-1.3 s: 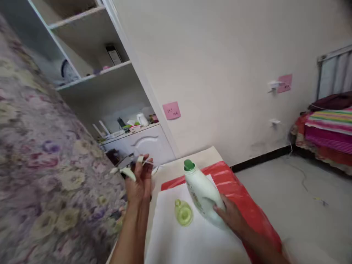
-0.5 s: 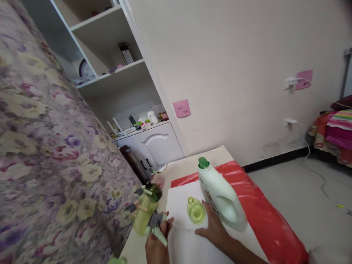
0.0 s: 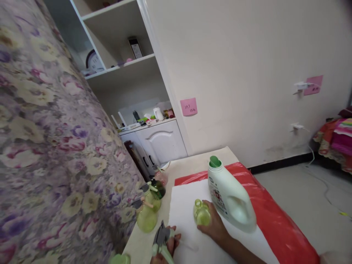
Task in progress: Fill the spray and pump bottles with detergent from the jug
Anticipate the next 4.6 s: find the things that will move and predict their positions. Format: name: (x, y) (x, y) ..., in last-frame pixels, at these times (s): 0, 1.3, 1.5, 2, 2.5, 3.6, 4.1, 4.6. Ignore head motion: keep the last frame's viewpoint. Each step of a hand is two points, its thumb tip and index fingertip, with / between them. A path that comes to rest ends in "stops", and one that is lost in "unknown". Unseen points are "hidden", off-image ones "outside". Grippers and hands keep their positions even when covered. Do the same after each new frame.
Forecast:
yellow-green spray bottle body: (202, 213) (227, 254) (227, 254) (227, 253) (228, 254) (232, 262) outside (226, 254)
grey spray head with green trigger: (162, 240) (200, 242) (200, 240) (205, 244) (205, 242) (199, 237) (201, 233) (196, 232)
left hand: (173, 234)/(169, 230) (215, 241)/(206, 228) (215, 243)/(208, 230) (221, 244)/(209, 230) (218, 246)/(208, 226) (215, 244)/(213, 235) (214, 246)/(215, 231) (210, 237)/(210, 228)
right hand: (203, 226)/(203, 201) outside/(219, 231) outside/(219, 230) outside/(219, 230) outside/(221, 232) outside/(218, 236) (240, 238)/(221, 263) (230, 234)/(213, 242)

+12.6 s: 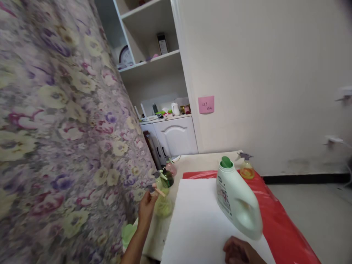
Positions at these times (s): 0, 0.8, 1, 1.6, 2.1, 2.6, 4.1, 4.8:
yellow-green spray bottle body: (163, 206) outside outside (235, 259) (234, 257) (234, 255) (233, 240) (203, 221)
grey spray head with peach trigger: (153, 189) (214, 219) (214, 213) (209, 219) (206, 220) (198, 210) (171, 202) (176, 200)
left hand: (164, 195)/(162, 192) (220, 229)/(226, 228) (219, 227)/(225, 225) (221, 230)/(220, 225) (221, 226)/(217, 217) (213, 218)/(212, 214) (174, 209)/(172, 203) (174, 205)/(176, 202)
right hand: (230, 263)/(225, 251) outside/(224, 256) outside/(223, 248) outside/(223, 243) outside/(222, 239) outside/(223, 241) (234, 261)/(231, 222) (201, 233)/(208, 209)

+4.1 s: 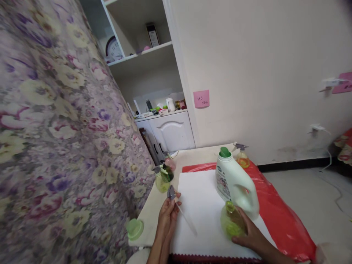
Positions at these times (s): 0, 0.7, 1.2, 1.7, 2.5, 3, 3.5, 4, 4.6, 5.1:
pale green detergent jug: (236, 184) (236, 184) (236, 184) (236, 184) (233, 184) (231, 182) (243, 189) (254, 203) (253, 200) (252, 196)
yellow-green spray bottle body: (233, 221) (204, 208) (204, 202) (204, 201) stops
grey spray head with peach trigger: (172, 194) (176, 192) (181, 192) stops
right hand: (235, 238)/(230, 206) (203, 219)/(208, 198) (202, 214)/(210, 193) (231, 221)/(235, 208) (240, 186)/(244, 191) (238, 178)/(245, 193) (240, 176)/(249, 184) (238, 191)/(247, 194) (237, 191)/(245, 191) (238, 190)/(246, 189)

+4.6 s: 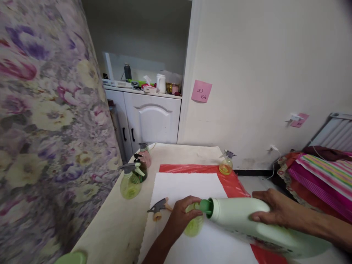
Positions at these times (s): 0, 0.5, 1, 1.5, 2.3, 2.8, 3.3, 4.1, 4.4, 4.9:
right hand: (252, 217)/(255, 215) (252, 215)/(258, 213) (252, 216)/(259, 213) (253, 218)/(262, 215) (253, 219)/(263, 213) stops

